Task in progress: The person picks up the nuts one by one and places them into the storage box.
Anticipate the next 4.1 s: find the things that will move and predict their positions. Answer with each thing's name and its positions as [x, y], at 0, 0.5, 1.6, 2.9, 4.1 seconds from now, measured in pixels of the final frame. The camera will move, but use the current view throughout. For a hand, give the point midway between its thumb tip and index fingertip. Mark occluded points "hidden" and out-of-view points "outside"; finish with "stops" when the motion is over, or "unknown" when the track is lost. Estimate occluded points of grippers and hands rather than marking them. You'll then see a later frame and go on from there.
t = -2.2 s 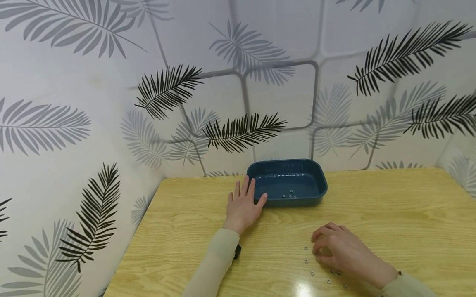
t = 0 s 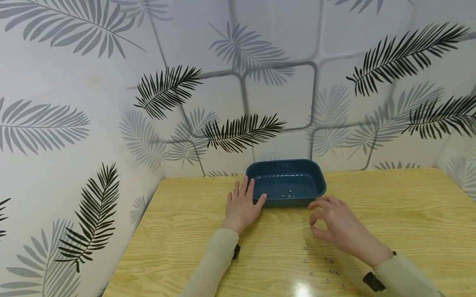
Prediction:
small silver hex nut: [312, 225] [308, 212] [298, 188] [287, 196] [287, 196]
right hand: [307, 221] [303, 210] [295, 187] [294, 187] [300, 201]

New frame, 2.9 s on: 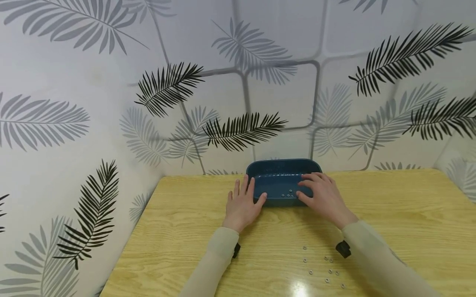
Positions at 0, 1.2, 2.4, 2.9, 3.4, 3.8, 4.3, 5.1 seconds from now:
right hand: [295, 186] [301, 200] [305, 229] [303, 244] [301, 253] [301, 255] [301, 257] [303, 253]

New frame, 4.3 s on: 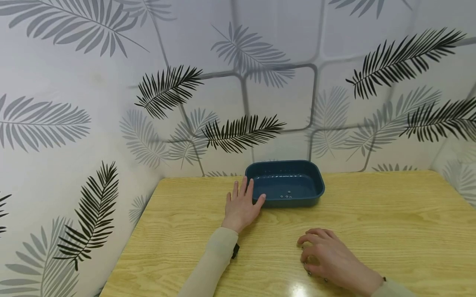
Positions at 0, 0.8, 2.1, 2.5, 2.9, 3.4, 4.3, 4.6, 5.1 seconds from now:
small silver hex nut: [303, 262] [303, 261] [305, 221] [303, 210] [299, 198] [294, 187] hidden hidden [291, 195]
right hand: [299, 257] [301, 254] [301, 217] [299, 206] [296, 196] [292, 186] [288, 183] [288, 185] [292, 192]

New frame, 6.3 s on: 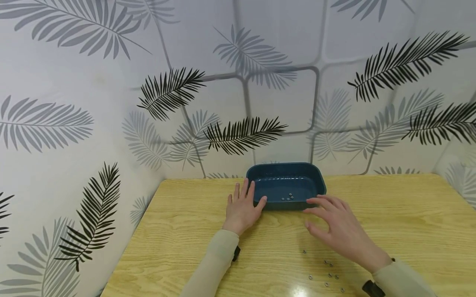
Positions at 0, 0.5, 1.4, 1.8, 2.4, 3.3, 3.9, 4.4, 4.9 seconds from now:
small silver hex nut: [304, 252] [304, 252] [304, 252] [304, 252] [304, 251] [304, 250] [306, 235] [306, 225] [303, 212]
right hand: [300, 213] [300, 226] [300, 240] [301, 243] [300, 246] [302, 243] [303, 231] [303, 221] [299, 209]

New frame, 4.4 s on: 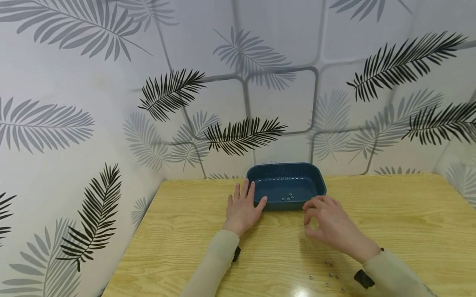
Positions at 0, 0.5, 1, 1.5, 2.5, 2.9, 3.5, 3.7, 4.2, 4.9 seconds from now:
small silver hex nut: [306, 225] [303, 212] [299, 199] [295, 189] [293, 191] [289, 197] stops
right hand: [303, 221] [299, 209] [297, 196] [293, 186] [291, 190] [292, 187] [296, 196] [298, 198] [304, 207] [304, 226]

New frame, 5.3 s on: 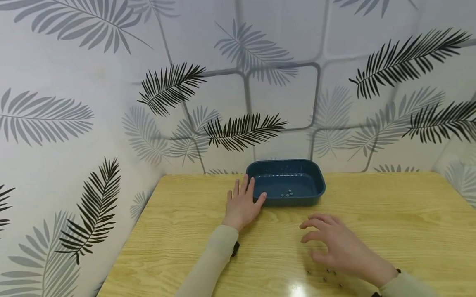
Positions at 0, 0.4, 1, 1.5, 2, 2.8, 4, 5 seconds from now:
small silver hex nut: [309, 272] [309, 272] [309, 272] [308, 271] [308, 270] [307, 270] [308, 236] [302, 200]
right hand: [302, 239] [300, 250] [300, 262] [301, 262] [303, 263] [302, 261] [306, 229] [299, 197]

